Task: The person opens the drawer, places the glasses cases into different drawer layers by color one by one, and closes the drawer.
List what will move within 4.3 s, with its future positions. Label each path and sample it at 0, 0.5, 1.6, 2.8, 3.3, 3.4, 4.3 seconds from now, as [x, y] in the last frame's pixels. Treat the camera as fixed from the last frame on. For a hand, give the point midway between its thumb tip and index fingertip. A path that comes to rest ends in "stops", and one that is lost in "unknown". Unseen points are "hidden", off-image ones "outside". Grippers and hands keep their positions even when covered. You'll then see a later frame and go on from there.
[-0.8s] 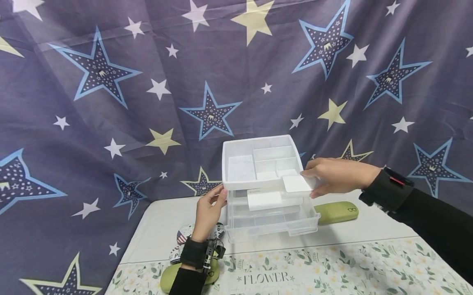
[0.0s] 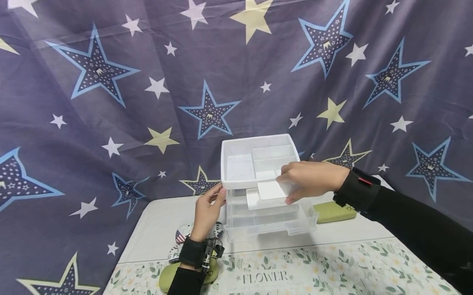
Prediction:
white rectangular glasses case: [278, 191] [266, 199] [269, 205] [272, 211] stops
right hand: [275, 195] [265, 203] [267, 212] [261, 213] [262, 213] [263, 212] [269, 211]

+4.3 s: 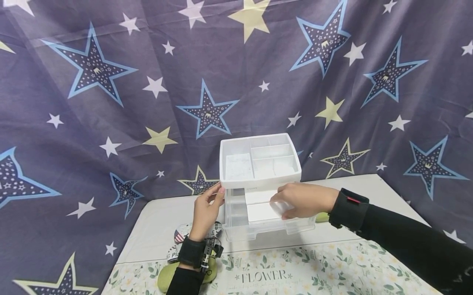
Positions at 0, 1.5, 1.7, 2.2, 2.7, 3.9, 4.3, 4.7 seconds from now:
right hand: [268, 210] [264, 219] [261, 224] [259, 227] [255, 227] [260, 225] stops

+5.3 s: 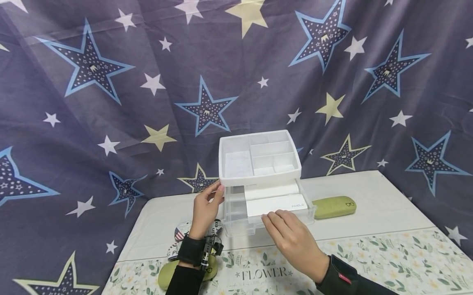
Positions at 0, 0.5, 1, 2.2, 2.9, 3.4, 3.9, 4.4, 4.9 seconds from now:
white rectangular glasses case: [276, 205] [276, 202] [274, 199] [272, 190] [271, 188] [270, 187] [270, 186] [270, 186] hidden
clear plastic drawer: [268, 210] [267, 208] [266, 205] [264, 199] [263, 197] [263, 196] [262, 195] stops
right hand: [258, 218] [258, 215] [257, 211] [254, 198] [253, 196] [252, 195] [251, 193] stops

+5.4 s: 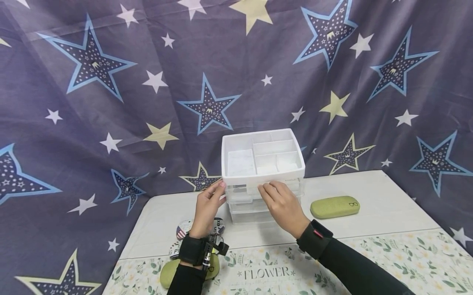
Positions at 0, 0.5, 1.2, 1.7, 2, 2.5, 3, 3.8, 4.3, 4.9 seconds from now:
right hand: [254, 187] [253, 186] [253, 186] [256, 188] [257, 191] [253, 197] stops

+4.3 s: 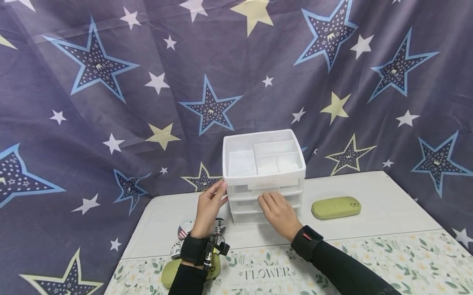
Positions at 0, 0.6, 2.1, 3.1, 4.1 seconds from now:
clear plastic drawer: [265, 202] [266, 202] [266, 206] [267, 210] [268, 214]
right hand: [254, 198] [254, 199] [252, 202] [254, 207] [255, 211]

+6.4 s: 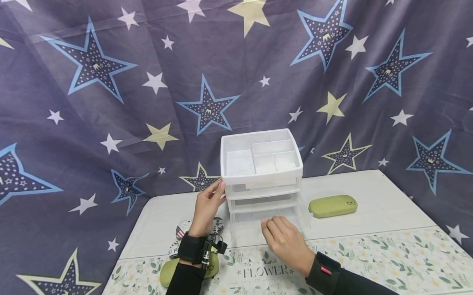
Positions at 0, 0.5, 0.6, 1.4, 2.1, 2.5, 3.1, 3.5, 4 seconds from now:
right hand: [256, 222] [256, 226] [256, 228] [256, 230] [257, 233] [257, 235] [256, 237] [258, 238] [251, 241]

